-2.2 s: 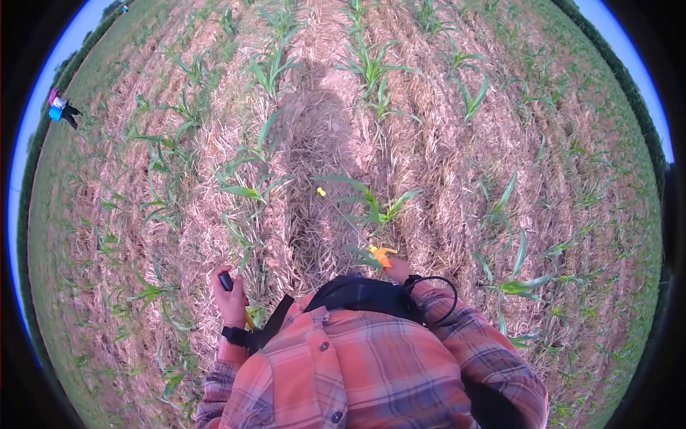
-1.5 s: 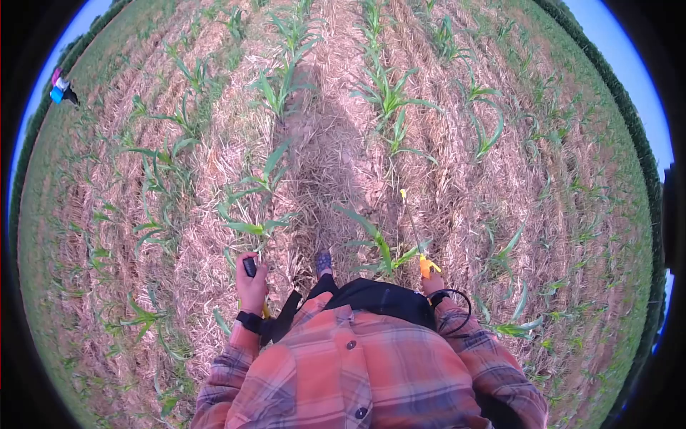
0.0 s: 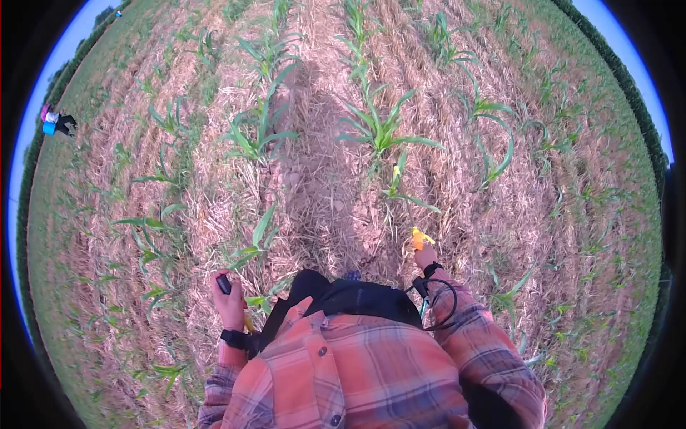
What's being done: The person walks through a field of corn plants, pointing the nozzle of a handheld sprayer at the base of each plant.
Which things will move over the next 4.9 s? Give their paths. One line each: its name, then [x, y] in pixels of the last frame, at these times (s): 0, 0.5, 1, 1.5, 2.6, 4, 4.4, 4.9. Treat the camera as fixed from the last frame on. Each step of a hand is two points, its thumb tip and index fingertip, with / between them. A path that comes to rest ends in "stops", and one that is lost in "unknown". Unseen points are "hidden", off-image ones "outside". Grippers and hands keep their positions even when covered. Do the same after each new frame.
spray wand with orange grip and yellow nozzle: [417, 236] [368, 220] [341, 189] [389, 148] [350, 101] [325, 62] [351, 46] [340, 41]
sprayer pump lever with black grip: [224, 285] [224, 228] [210, 174] [211, 155] [245, 64] [238, 25] [255, 48] [239, 15]
left hand: [237, 281]/[228, 273] [235, 225]/[227, 218] [221, 171]/[214, 166] [221, 152]/[215, 147] [255, 64]/[249, 60] [245, 24]/[241, 24] [260, 47]/[258, 45] [246, 15]/[242, 14]
right hand: [415, 249]/[421, 249] [372, 234]/[377, 234] [348, 199]/[352, 199] [387, 156]/[392, 160] [355, 107]/[357, 111] [332, 62]/[333, 67] [352, 49]/[355, 52] [344, 42]/[347, 45]

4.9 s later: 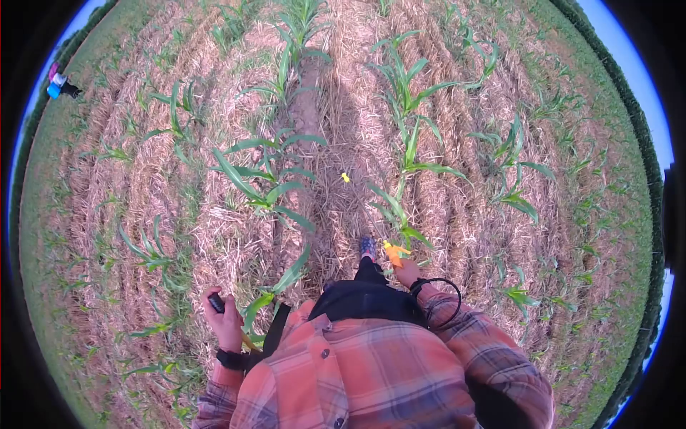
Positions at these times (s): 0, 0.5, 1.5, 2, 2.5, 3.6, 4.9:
spray wand with orange grip and yellow nozzle: [391, 251] [380, 223] [396, 181] [394, 147] [411, 117] [400, 76] [369, 42]
sprayer pump lever with black grip: [217, 304] [254, 237] [272, 168] [285, 116] [233, 61] [303, 45] outside
left hand: [230, 298]/[219, 291] [267, 233]/[258, 226] [289, 166]/[275, 155] [295, 117]/[291, 111] [245, 61]/[238, 57] [310, 47]/[307, 44] [299, 2]/outside
right hand: [396, 265]/[399, 264] [390, 237]/[390, 236] [403, 194]/[404, 193] [398, 157]/[399, 159] [409, 125]/[412, 127] [402, 82]/[403, 85] [376, 43]/[376, 47]

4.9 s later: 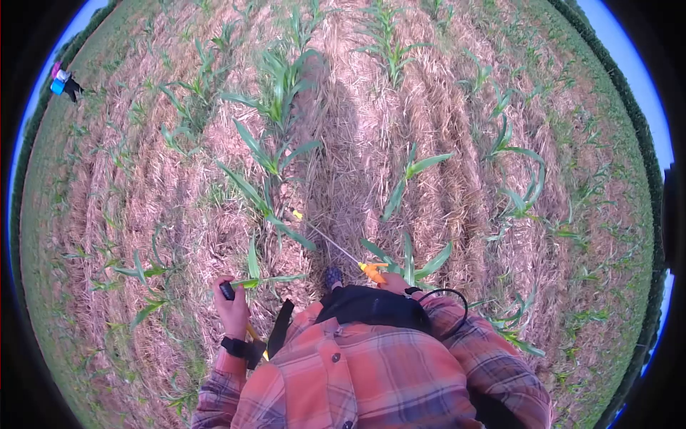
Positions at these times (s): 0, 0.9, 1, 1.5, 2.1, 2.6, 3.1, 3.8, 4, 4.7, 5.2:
spray wand with orange grip and yellow nozzle: [369, 270] [419, 188] [411, 182] [388, 167] [427, 132] [416, 107] [371, 88] [410, 59] [418, 57] [378, 37] [372, 29]
sprayer pump lever with black grip: [227, 291] [253, 198] [259, 187] [289, 143] [304, 88] [287, 64] [281, 49] [314, 17] [316, 14] [312, 2] outside
left hand: [240, 288]/[231, 281] [263, 195]/[257, 190] [268, 185]/[263, 179] [299, 142]/[292, 136] [315, 89]/[309, 84] [296, 64]/[291, 61] [290, 49]/[285, 46] [321, 18]/[316, 15] [323, 16]/[319, 13] [318, 3]/[314, 1] outside
right hand: [378, 284]/[377, 281] [419, 199]/[422, 202] [413, 193]/[415, 196] [400, 176]/[398, 175] [429, 140]/[431, 142] [416, 113]/[420, 117] [380, 93]/[380, 95] [410, 64]/[413, 67] [418, 61]/[420, 64] [383, 39]/[384, 42] [375, 30]/[377, 34]

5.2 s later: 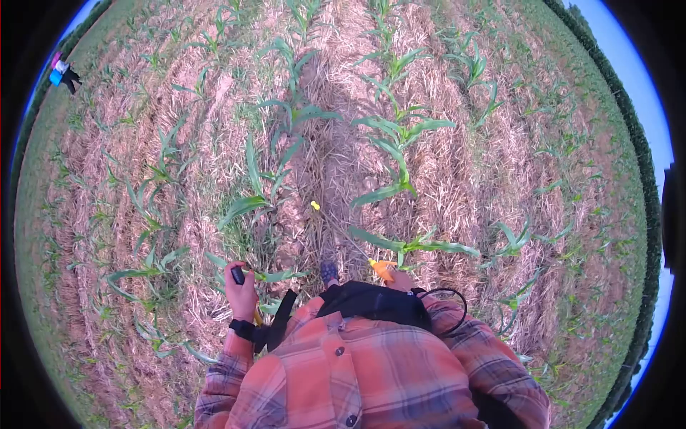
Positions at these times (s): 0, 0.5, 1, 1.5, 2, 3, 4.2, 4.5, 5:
spray wand with orange grip and yellow nozzle: [379, 267] [416, 229] [375, 203] [386, 171] [426, 137] [365, 108] [378, 60] [372, 50] [395, 43]
sprayer pump lever with black grip: [238, 276] [231, 243] [232, 208] [261, 150] [282, 112] [274, 46] [296, 11] [308, 3] outside
left hand: [251, 273]/[243, 266] [245, 240]/[237, 233] [243, 204]/[236, 198] [273, 149]/[266, 142] [294, 113]/[287, 106] [284, 47]/[279, 44] [303, 12]/[299, 10] [315, 5]/[310, 2] [316, 1]/outside
right hand: [384, 282]/[386, 278] [413, 242]/[417, 245] [381, 217]/[384, 216] [392, 182]/[391, 180] [425, 145]/[427, 148] [372, 112]/[374, 116] [383, 63]/[385, 66] [381, 53]/[380, 56] [395, 46]/[398, 48]

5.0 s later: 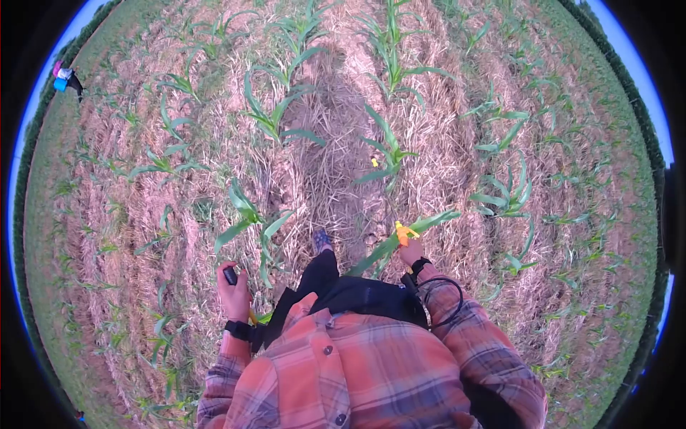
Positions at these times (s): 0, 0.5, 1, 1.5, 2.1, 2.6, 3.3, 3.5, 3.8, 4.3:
spray wand with orange grip and yellow nozzle: [401, 232] [410, 197] [347, 201] [370, 170] [406, 128] [362, 113] [408, 81] [405, 66] [377, 57] [351, 45]
sprayer pump lever with black grip: [230, 276] [208, 217] [204, 191] [208, 160] [248, 95] [264, 70] [267, 33] [263, 30] [262, 24] [264, 11]
left hand: [242, 271]/[233, 265] [221, 213]/[214, 208] [217, 188]/[210, 181] [219, 157]/[212, 151] [260, 94]/[253, 89] [275, 70]/[268, 66] [276, 34]/[272, 31] [272, 30]/[268, 28] [270, 24]/[266, 21] [272, 11]/[268, 10]
right hand: [399, 245]/[404, 245] [405, 208]/[412, 211] [354, 214]/[359, 211] [374, 181]/[379, 182] [403, 134]/[408, 139] [370, 120]/[371, 122] [406, 86]/[409, 91] [401, 71]/[407, 75] [377, 61]/[382, 65] [358, 49]/[358, 51]

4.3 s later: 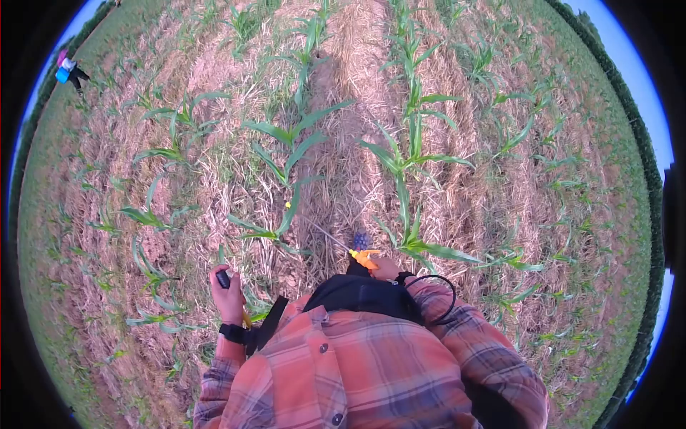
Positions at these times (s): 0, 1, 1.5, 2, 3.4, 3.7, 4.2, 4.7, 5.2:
spray wand with orange grip and yellow nozzle: [360, 256] [430, 178] [380, 146] [383, 126] [376, 63] [386, 54] [410, 49] [388, 41] [392, 23]
sprayer pump lever with black grip: [223, 280] [270, 164] [265, 123] [270, 91] [303, 17] [299, 9] [301, 3] outside outside
left hand: [236, 275]/[227, 269] [284, 164]/[275, 156] [277, 122]/[270, 117] [281, 91]/[275, 86] [312, 18]/[307, 16] [307, 11]/[304, 8] [309, 4]/[305, 3] outside outside
right hand: [370, 273]/[369, 268] [427, 187]/[431, 190] [386, 156]/[389, 156] [387, 134]/[389, 137] [383, 66]/[382, 70] [388, 57]/[391, 60] [406, 51]/[412, 56] [391, 44]/[391, 46] [397, 25]/[396, 28]

